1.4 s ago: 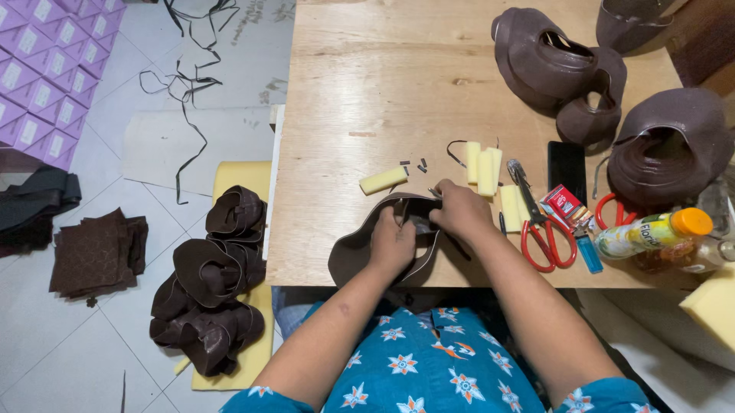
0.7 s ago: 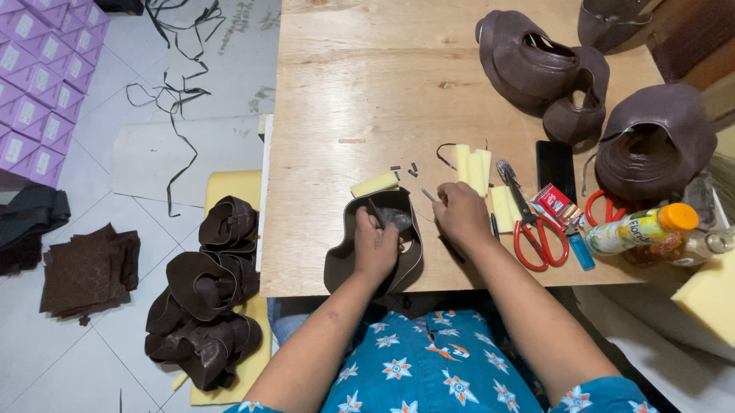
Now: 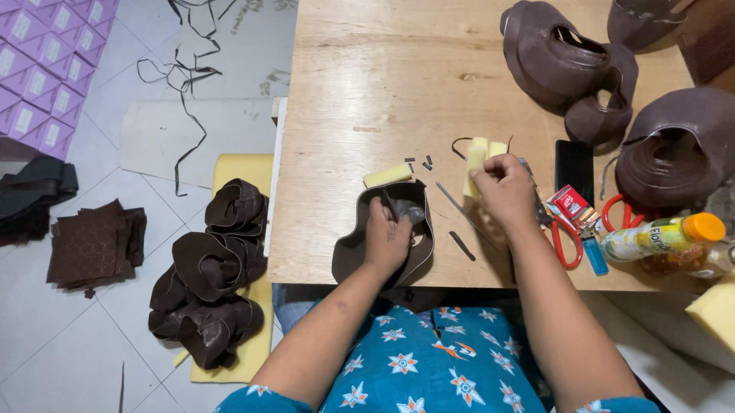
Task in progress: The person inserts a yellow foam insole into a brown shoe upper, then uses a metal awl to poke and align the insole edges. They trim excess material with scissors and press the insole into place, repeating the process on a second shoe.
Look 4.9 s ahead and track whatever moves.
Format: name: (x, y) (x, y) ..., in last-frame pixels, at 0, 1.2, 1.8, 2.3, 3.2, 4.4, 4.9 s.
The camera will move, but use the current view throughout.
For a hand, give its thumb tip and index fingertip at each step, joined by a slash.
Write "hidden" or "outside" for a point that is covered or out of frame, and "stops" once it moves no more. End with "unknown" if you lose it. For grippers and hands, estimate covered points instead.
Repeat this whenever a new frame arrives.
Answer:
brown leather shoe upper: (377, 236) (379, 239) (377, 238) (379, 237) (370, 239) (377, 237) (361, 231)
yellow foam piece: (474, 172) (420, 201) (426, 222) (425, 213) hidden (420, 210) (393, 194)
left hand: (407, 219)/(389, 197) (417, 224)/(402, 217) (414, 229)/(415, 215) (416, 230)/(416, 215) (416, 220)/(407, 197) (412, 225)/(413, 203) (401, 205)/(388, 201)
right hand: (476, 173)/(486, 170) (431, 206)/(439, 193) (428, 219)/(437, 207) (430, 226)/(433, 210) (418, 218)/(416, 208) (427, 214)/(431, 209) (411, 235)/(425, 193)

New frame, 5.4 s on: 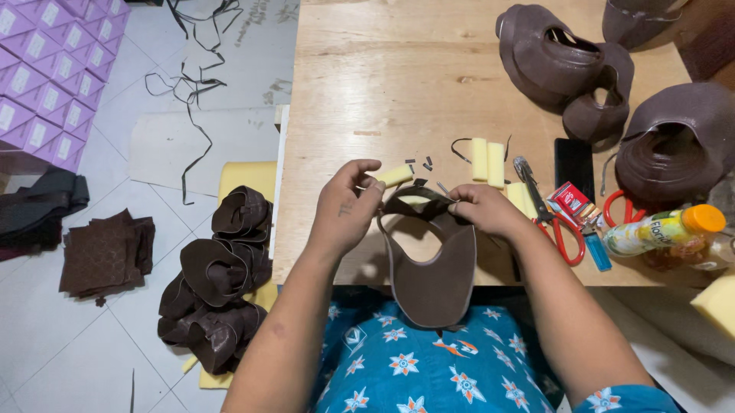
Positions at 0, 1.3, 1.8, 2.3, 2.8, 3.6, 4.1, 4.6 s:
brown leather shoe upper: (430, 259) (429, 280) (432, 279) (425, 273) (433, 275) stops
left hand: (380, 188)/(377, 169) (403, 230)/(402, 223) (403, 232)/(403, 221) (401, 224)/(401, 226) (410, 235)/(400, 221) (406, 233)/(405, 221) (408, 233)/(405, 223) (407, 231)/(413, 220)
right hand: (452, 210)/(447, 205) (422, 246)/(415, 232) (422, 246)/(418, 235) (412, 231)/(420, 224) (427, 233)/(418, 219) (431, 243)/(430, 226) stops

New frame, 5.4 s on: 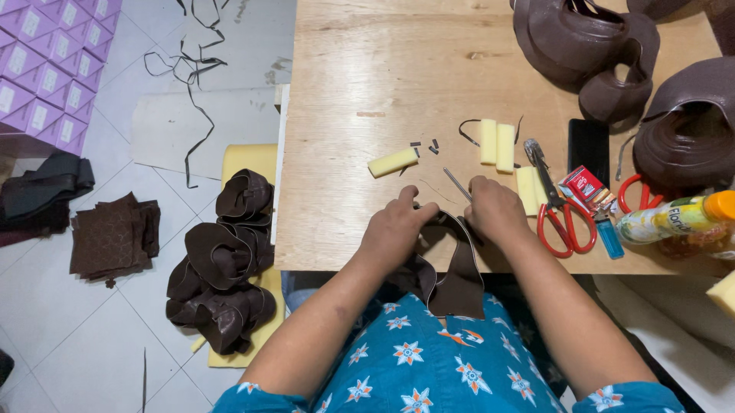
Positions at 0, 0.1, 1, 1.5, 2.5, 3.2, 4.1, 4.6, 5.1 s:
thin metal awl: (463, 189) (462, 188) (473, 196) (467, 206) (474, 210) (468, 217) (449, 201) (440, 210) (431, 206)
left hand: (416, 233)/(430, 212) (419, 230)/(433, 216) (422, 224)/(430, 204) (417, 222)/(421, 202) (416, 225)/(423, 206) (422, 223)/(424, 217) (425, 226)/(438, 211) (418, 224)/(416, 200) (418, 227)/(433, 215)
right hand: (473, 205)/(480, 196) (473, 205)/(480, 196) (478, 206)/(478, 202) (464, 220)/(464, 214) (466, 222)/(465, 217) (461, 229)/(457, 223) (448, 220)/(449, 212) (444, 227)/(447, 210) (453, 234)/(440, 213)

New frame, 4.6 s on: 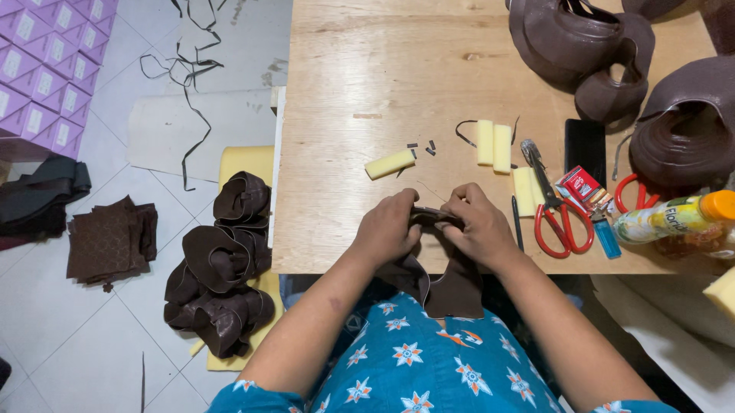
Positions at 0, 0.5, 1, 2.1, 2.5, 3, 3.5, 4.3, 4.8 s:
thin metal awl: (436, 213) (429, 209) (442, 216) (449, 193) (438, 194) (435, 200) (434, 212) (432, 237) (433, 217)
left hand: (415, 226)/(413, 201) (416, 229)/(431, 216) (419, 231)/(419, 220) (416, 214)/(410, 211) (414, 218)/(409, 216) (413, 219)/(409, 217) (412, 229)/(421, 209) (418, 235)/(429, 223) (417, 238)/(422, 226)
right hand: (442, 228)/(445, 211) (451, 235)/(438, 214) (452, 225)/(441, 204) (443, 208)/(438, 207) (431, 220)/(431, 206) (432, 217)/(429, 206) (435, 218)/(433, 208) (441, 242)/(437, 229) (442, 230)/(435, 209)

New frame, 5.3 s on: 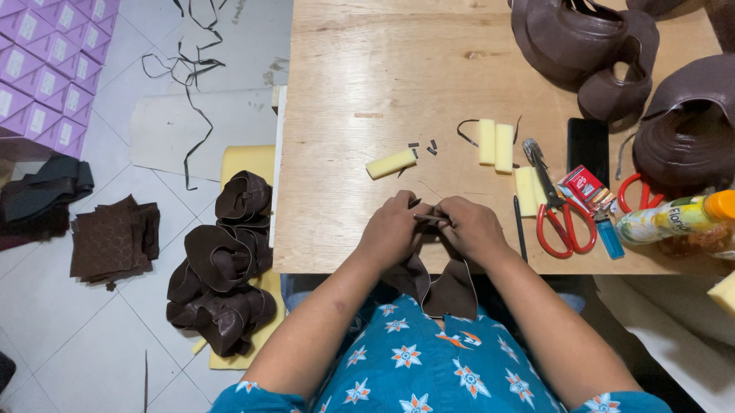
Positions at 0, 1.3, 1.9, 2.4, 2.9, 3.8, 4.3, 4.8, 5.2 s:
brown leather shoe upper: (436, 268) (383, 225) (381, 231) (381, 234) (381, 234) (382, 233) (383, 232) (384, 231) (396, 236)
thin metal awl: (432, 218) (462, 201) (465, 206) (461, 206) (458, 212) (464, 218) (472, 221) (475, 216) (478, 215)
left hand: (423, 227)/(426, 213) (436, 205)/(424, 207) (424, 201)/(417, 202) (427, 208)/(417, 210) (427, 210)/(415, 214) (428, 210)/(419, 207) (431, 216)/(421, 211) (431, 212)/(426, 192) (416, 188)/(427, 159)
right hand: (441, 223)/(440, 213) (447, 221)/(460, 204) (462, 209)/(458, 203) (451, 206)/(450, 201) (448, 212)/(446, 207) (456, 218)/(452, 208) (465, 221)/(463, 217) (468, 213)/(464, 208) (467, 212)/(461, 209)

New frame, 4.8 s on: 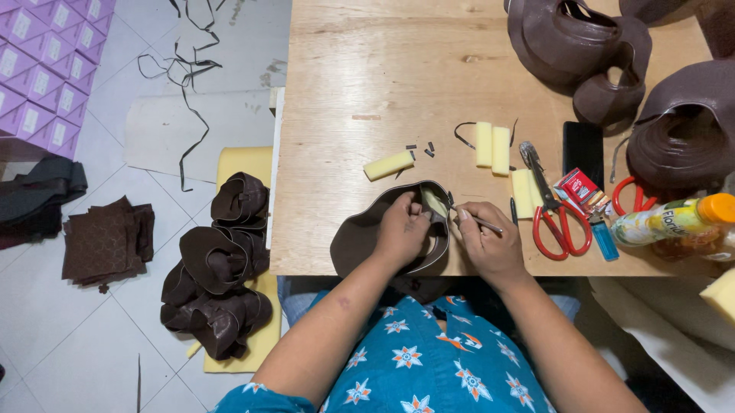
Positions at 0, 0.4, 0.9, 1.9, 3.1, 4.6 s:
brown leather shoe upper: (381, 233) (393, 238) (420, 251) (421, 250) (439, 241) (435, 240)
thin metal awl: (472, 218) (474, 217) (471, 193) (446, 200) (447, 179) (443, 178)
left hand: (428, 214)/(423, 194) (413, 190)/(424, 161) (402, 195)/(409, 184) (400, 189)/(400, 170) (415, 197)/(431, 187) (416, 188)/(412, 165)
right hand: (464, 215)/(461, 210) (464, 214)/(458, 211) (463, 192)/(458, 191) (449, 214)/(438, 192) (450, 190)/(448, 181) (430, 184)/(440, 181)

